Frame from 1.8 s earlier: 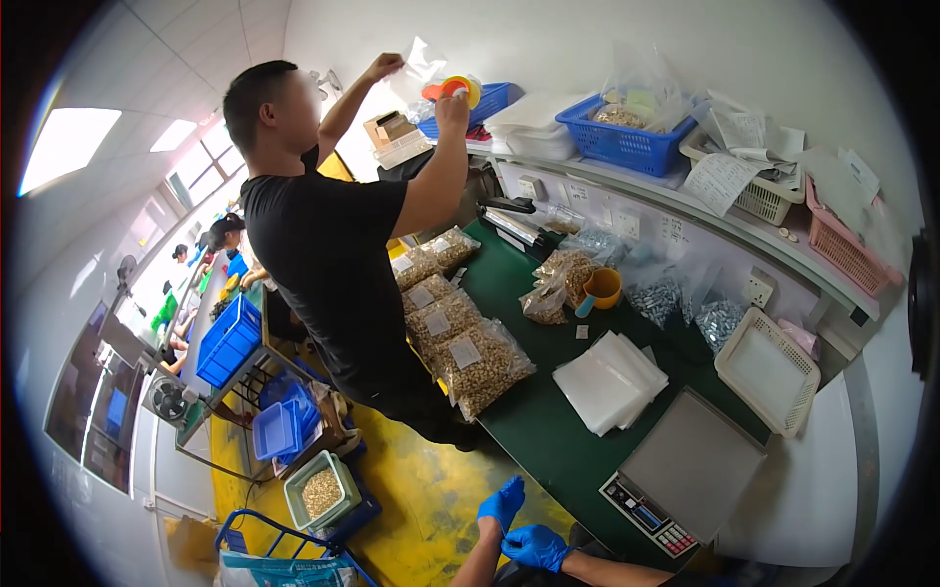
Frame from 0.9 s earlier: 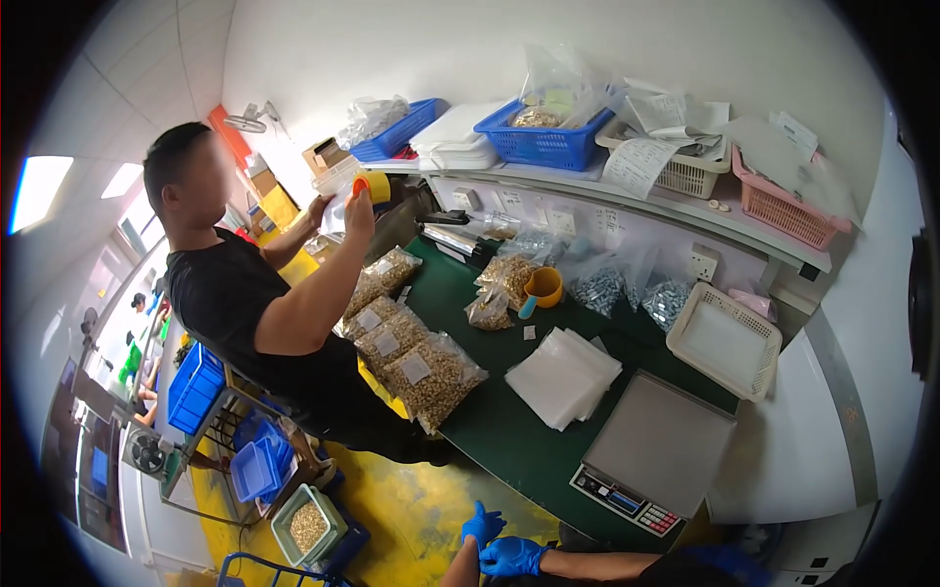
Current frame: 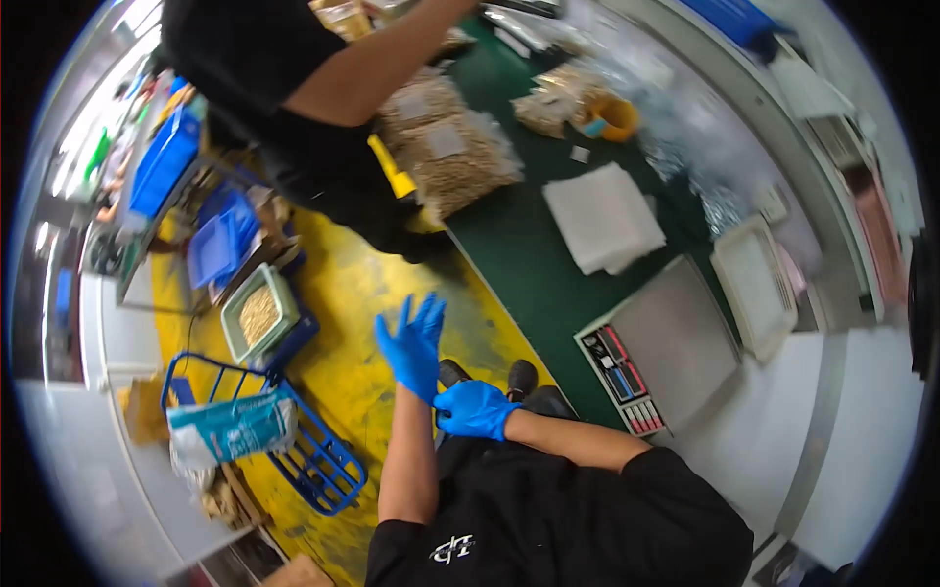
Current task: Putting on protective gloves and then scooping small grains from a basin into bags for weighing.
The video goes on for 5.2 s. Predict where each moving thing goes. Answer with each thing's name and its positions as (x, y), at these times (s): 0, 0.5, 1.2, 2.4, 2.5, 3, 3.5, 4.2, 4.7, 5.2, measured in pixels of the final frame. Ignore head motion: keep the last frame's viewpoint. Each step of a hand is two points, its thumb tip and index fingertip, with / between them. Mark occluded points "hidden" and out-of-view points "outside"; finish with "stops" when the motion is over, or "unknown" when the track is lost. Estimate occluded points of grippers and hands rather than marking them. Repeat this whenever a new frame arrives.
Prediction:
large clear plastic bag: (755, 285) (755, 285) (755, 285) (755, 285) (755, 285) (755, 285) (755, 285) (755, 285) (754, 278) (780, 279)
left hand: (378, 315)/(416, 293) (366, 269)/(409, 257) (450, 229)/(484, 231) (387, 322)/(474, 355) (383, 334)/(472, 372) (386, 323)/(471, 372) (469, 207)/(572, 276) (501, 196)/(548, 232) (515, 207)/(551, 237) (507, 226)/(541, 252)
right hand: (442, 416)/(448, 413) (431, 344)/(439, 336) (430, 380)/(428, 363) (474, 393)/(473, 368) (460, 406)/(455, 374) (471, 409)/(394, 347) (485, 329)/(440, 291) (727, 267)/(734, 287) (718, 289)/(725, 293) (804, 279)/(805, 281)

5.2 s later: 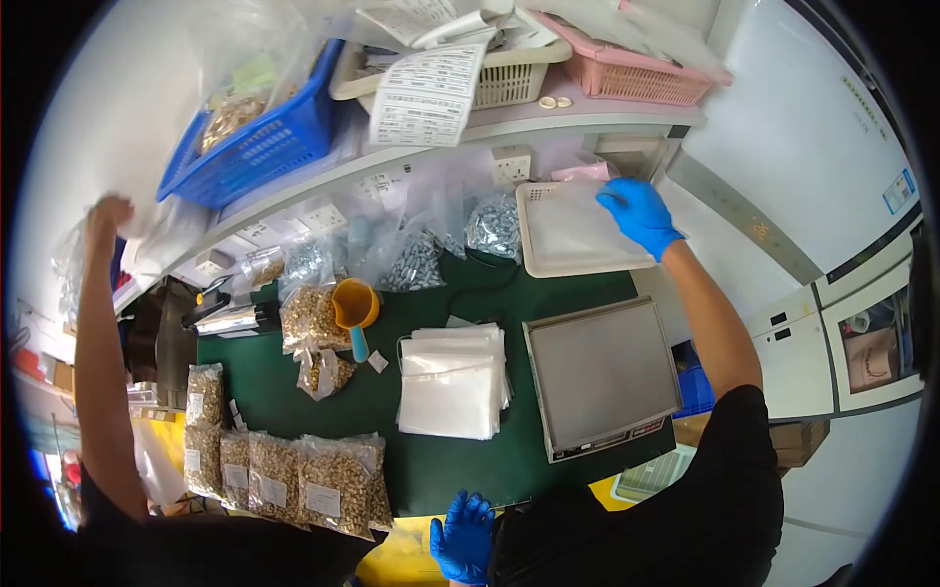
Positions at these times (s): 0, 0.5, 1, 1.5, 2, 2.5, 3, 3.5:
large clear plastic bag: (580, 227) (581, 241) (627, 246) (645, 252) (633, 237) (567, 223) stops
left hand: (425, 521)/(457, 494) (423, 533)/(452, 505) (430, 533)/(457, 509) (426, 537)/(454, 515) (429, 532)/(455, 508) (436, 534)/(458, 510) (446, 528)/(466, 503) (453, 531)/(471, 504)
right hand: (595, 197)/(596, 194) (651, 158)/(642, 164) (699, 172)/(687, 176) (707, 184)/(695, 185) (691, 179)/(683, 180) (604, 184)/(594, 172) (563, 256)/(563, 256) (539, 253)/(542, 239)

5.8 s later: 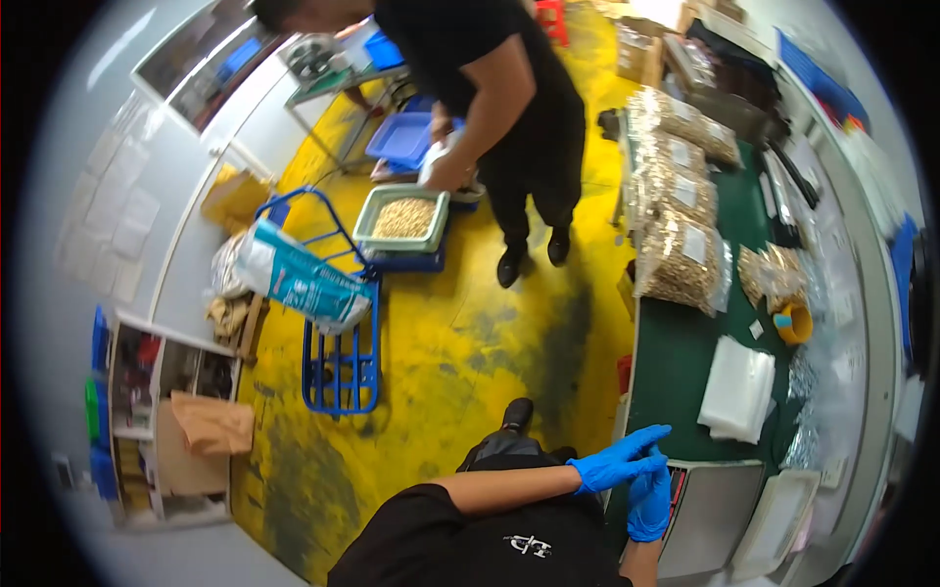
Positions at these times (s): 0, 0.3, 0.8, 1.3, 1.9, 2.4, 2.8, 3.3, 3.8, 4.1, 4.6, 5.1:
left hand: (659, 460)/(665, 424) (643, 442)/(671, 415) (621, 451)/(615, 438) (548, 393)/(541, 392) (517, 338)/(506, 325) (444, 197)/(441, 199) (414, 188)/(430, 198) (374, 193)/(392, 205) (372, 213)/(389, 225) (383, 259)/(395, 273) (372, 236)/(372, 230) (384, 238)/(384, 241)
right hand: (660, 460)/(646, 438) (680, 455)/(648, 412) (654, 459)/(635, 445) (582, 392)/(561, 382) (478, 283)/(465, 288) (452, 209)/(462, 210) (564, 318)/(567, 319) (446, 281)/(448, 282) (428, 360)/(430, 368) (421, 328)/(424, 337) (420, 433)/(418, 437) (404, 396)/(398, 399)

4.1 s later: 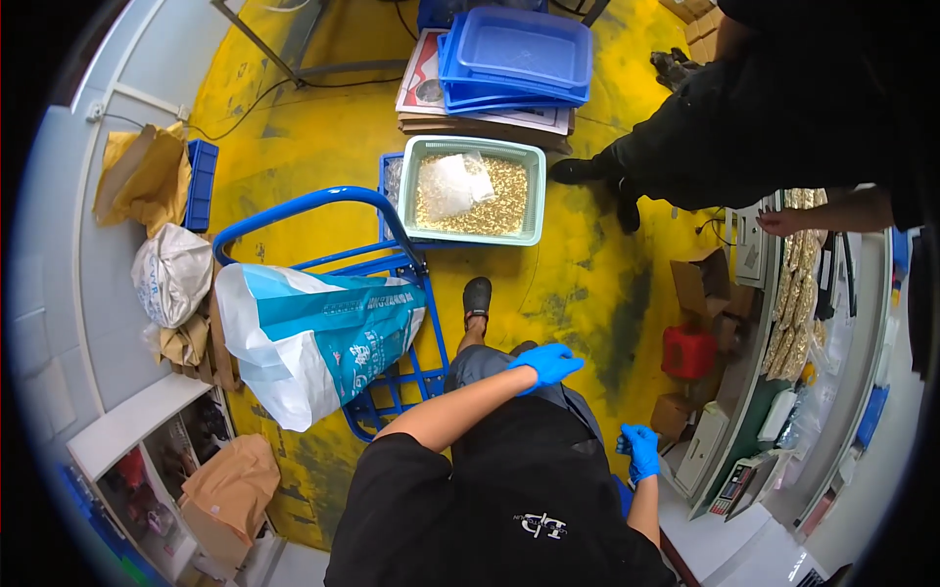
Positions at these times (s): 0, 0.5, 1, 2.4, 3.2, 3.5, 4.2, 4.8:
left hand: (583, 365)/(573, 359) (496, 282)/(473, 256) (498, 269)/(484, 263) (509, 313)/(496, 301) (719, 414)/(711, 408) (765, 405)/(753, 392) (762, 401)/(749, 393) (717, 414)/(703, 404)
right hand: (624, 427)/(625, 433) (586, 481)/(582, 483) (595, 475)/(589, 479) (554, 459)/(549, 459) (595, 498)/(588, 495) (635, 516)/(630, 512) (679, 496)/(675, 494) (692, 487)/(687, 489)

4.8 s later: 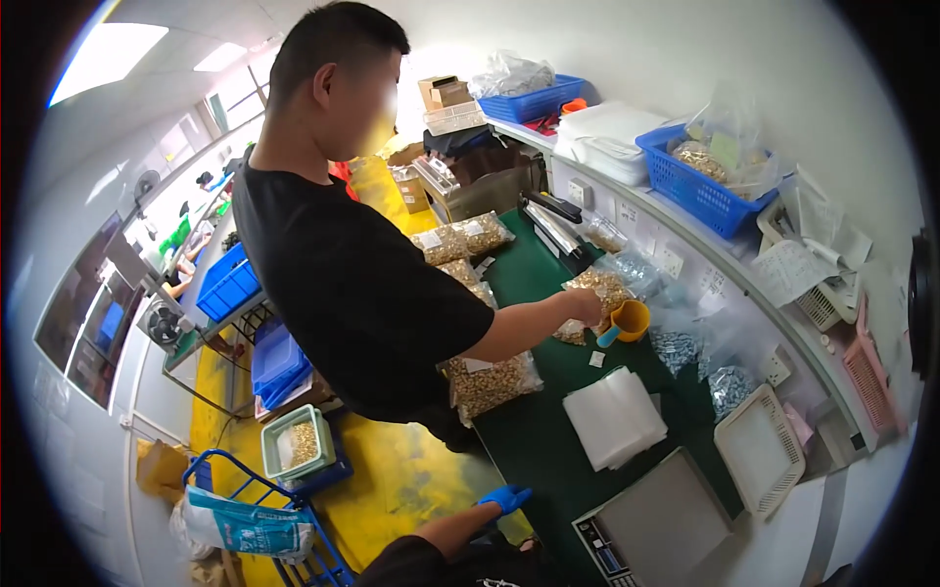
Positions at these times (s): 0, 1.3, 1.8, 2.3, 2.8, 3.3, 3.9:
left hand: (530, 490)/(516, 492) (409, 584)/outside (360, 538)/(366, 548) (336, 482)/(346, 487) (310, 487)/(325, 492) (356, 486)/(362, 493) (376, 500)/(377, 508)
right hand: (610, 579)/(604, 585) (385, 545)/(371, 547) (355, 494)/(336, 495) (341, 425)/(325, 421) (297, 426)/(303, 402) (460, 445)/(457, 455) (623, 338)/(617, 342)

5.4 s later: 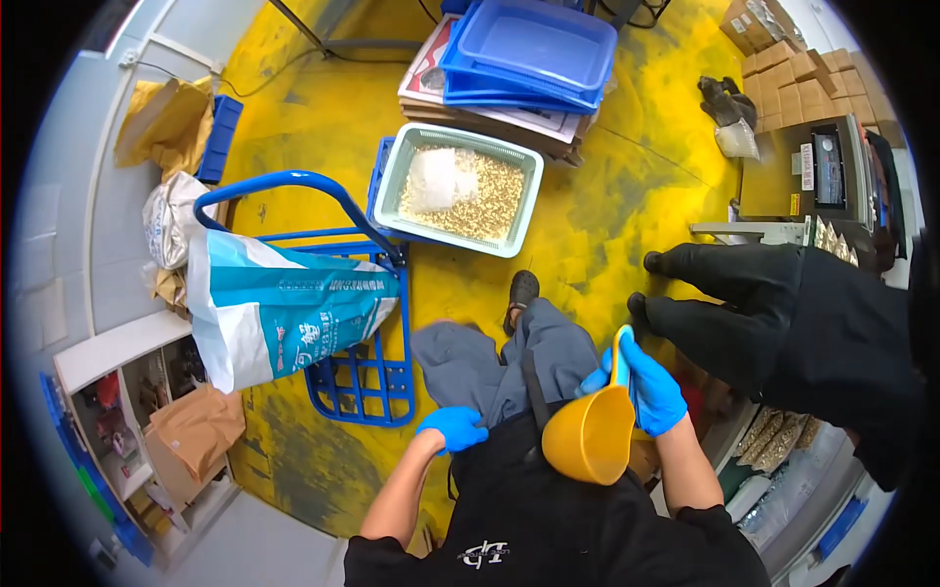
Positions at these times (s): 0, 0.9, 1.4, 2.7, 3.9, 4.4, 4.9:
orange scoop with light blue handle: (590, 436) (536, 218) (507, 175) (481, 185) (485, 185) (500, 190) (499, 195)
bunch of small clear plastic bags: (441, 179) (441, 179) (434, 166) (436, 172) (430, 156) (436, 189) (436, 191)
left hand: (485, 433)/(474, 430) (478, 212)/(442, 184) (424, 187)/(419, 170) (449, 189)/(440, 174) (422, 171)/(420, 165) (427, 217)/(445, 187) (407, 209)/(407, 199)
right hand: (636, 336)/(614, 360) (547, 222)/(560, 209) (511, 182)/(522, 161) (472, 202)/(489, 176) (499, 190)/(497, 177) (518, 198)/(511, 182) (518, 204)/(511, 188)

